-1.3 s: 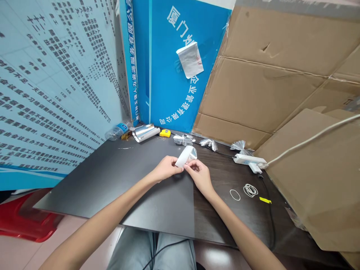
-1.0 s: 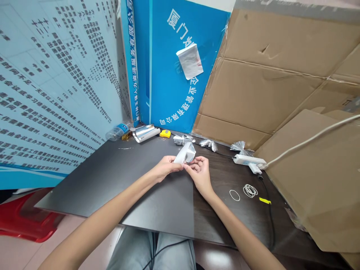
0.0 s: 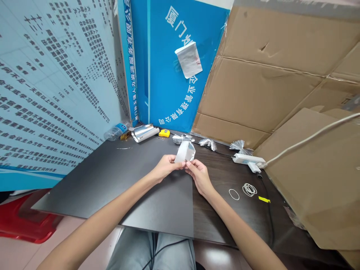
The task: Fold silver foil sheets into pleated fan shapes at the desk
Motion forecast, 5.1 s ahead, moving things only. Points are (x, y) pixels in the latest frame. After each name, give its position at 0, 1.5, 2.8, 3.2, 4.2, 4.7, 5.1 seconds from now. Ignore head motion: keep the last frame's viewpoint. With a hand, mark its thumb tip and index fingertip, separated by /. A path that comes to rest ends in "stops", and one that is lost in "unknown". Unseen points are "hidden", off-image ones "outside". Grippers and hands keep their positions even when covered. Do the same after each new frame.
folded silver foil sheet: (185, 152) (182, 164) (181, 161) (179, 162) (180, 162) stops
left hand: (187, 164)/(186, 164) (184, 170)/(183, 167) (179, 164)/(180, 154) (173, 157)/(172, 150) (175, 174)/(181, 168) (175, 177)/(182, 172) (176, 178)/(183, 173)
right hand: (187, 162)/(189, 167) (192, 160)/(194, 160) (185, 173)/(183, 170) (183, 174)/(178, 175) (184, 169)/(182, 165) (188, 168)/(184, 168) (190, 173)/(181, 173)

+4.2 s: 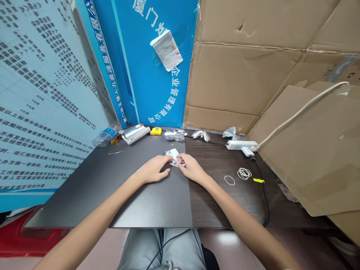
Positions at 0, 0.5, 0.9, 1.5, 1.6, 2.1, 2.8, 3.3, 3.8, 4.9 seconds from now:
folded silver foil sheet: (174, 157) (175, 157) (176, 156) (176, 161) (176, 161) (176, 165) stops
left hand: (169, 170)/(175, 163) (170, 173)/(176, 167) (171, 174)/(177, 168) (172, 161)/(174, 162) stops
right hand: (178, 164)/(175, 160) (182, 163)/(178, 163) (185, 167)/(176, 168) (178, 175)/(173, 174) (178, 175)/(173, 175) (181, 160)/(174, 160) (176, 153)/(169, 152) (174, 156)/(170, 152) (174, 156)/(171, 155) (174, 154)/(171, 149)

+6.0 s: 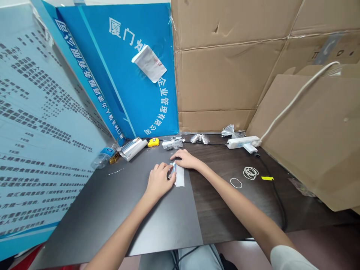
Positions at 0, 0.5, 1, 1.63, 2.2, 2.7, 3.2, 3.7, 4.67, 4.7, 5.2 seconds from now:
left hand: (174, 173)/(173, 169) (174, 173)/(174, 168) (173, 173)/(173, 169) (169, 167)/(167, 165) (172, 166)/(170, 165) (170, 166)/(171, 168) (171, 168)/(173, 168) (164, 172)/(174, 170) (167, 174)/(174, 174) (167, 174)/(174, 174) (167, 175)/(177, 171)
right hand: (176, 163)/(170, 162) (180, 164)/(176, 162) (180, 176)/(173, 172) (180, 176)/(173, 173) stops

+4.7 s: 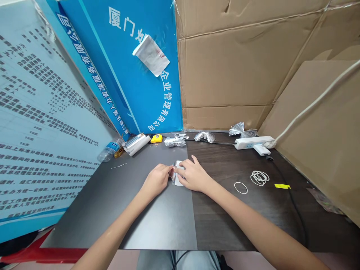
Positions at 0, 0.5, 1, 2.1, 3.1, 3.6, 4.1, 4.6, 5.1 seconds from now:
left hand: (167, 171)/(174, 171) (167, 172)/(177, 169) (168, 172)/(178, 168) (167, 173)/(177, 169) (169, 177)/(175, 175) (169, 190)/(179, 191) (172, 180)/(175, 171) (170, 181)/(173, 171) (168, 176)/(168, 164)
right hand: (179, 176)/(175, 171) (178, 174)/(175, 172) (178, 174)/(176, 173) (181, 166)/(176, 164) (182, 190)/(177, 184) (185, 191)/(181, 191) (184, 186)/(183, 188) (183, 185)/(185, 172) (179, 184)/(180, 177)

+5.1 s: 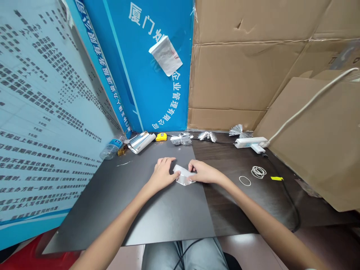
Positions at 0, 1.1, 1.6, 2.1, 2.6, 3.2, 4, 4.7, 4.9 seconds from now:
folded silver foil sheet: (184, 175) (181, 175) (188, 176) (182, 166) (183, 166) (183, 168) stops
left hand: (178, 172)/(177, 161) (178, 163)/(177, 164) (184, 165)/(182, 159) (176, 160)/(176, 158) (174, 160)/(173, 157) (176, 161)/(181, 158) (174, 157)/(178, 162) (178, 160)/(180, 157) (178, 162)/(180, 159)
right hand: (190, 179)/(190, 172) (184, 166)/(185, 163) (184, 164)/(184, 162) (187, 163)/(182, 155) (187, 165)/(182, 155) (189, 167)/(183, 161) (187, 168)/(180, 163) (188, 162)/(183, 156) (188, 164)/(183, 159)

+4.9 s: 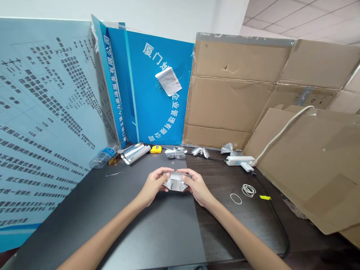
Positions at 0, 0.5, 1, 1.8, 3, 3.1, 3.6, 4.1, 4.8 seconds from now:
folded silver foil sheet: (176, 181) (175, 185) (181, 193) (186, 194) (182, 193) (182, 193) (181, 192) (181, 193) (179, 195)
left hand: (171, 173)/(173, 172) (172, 173)/(170, 170) (178, 184)/(175, 169) (178, 186)/(176, 169) (178, 181)/(177, 181) (179, 181)/(177, 181) (176, 179)/(176, 182) stops
right hand: (181, 176)/(177, 172) (182, 177)/(175, 178) (178, 182)/(174, 181) (179, 183)/(177, 185) (178, 176)/(178, 180) (178, 176)/(178, 179) (178, 176)/(179, 180) (178, 177)/(180, 181) (179, 178)/(182, 184)

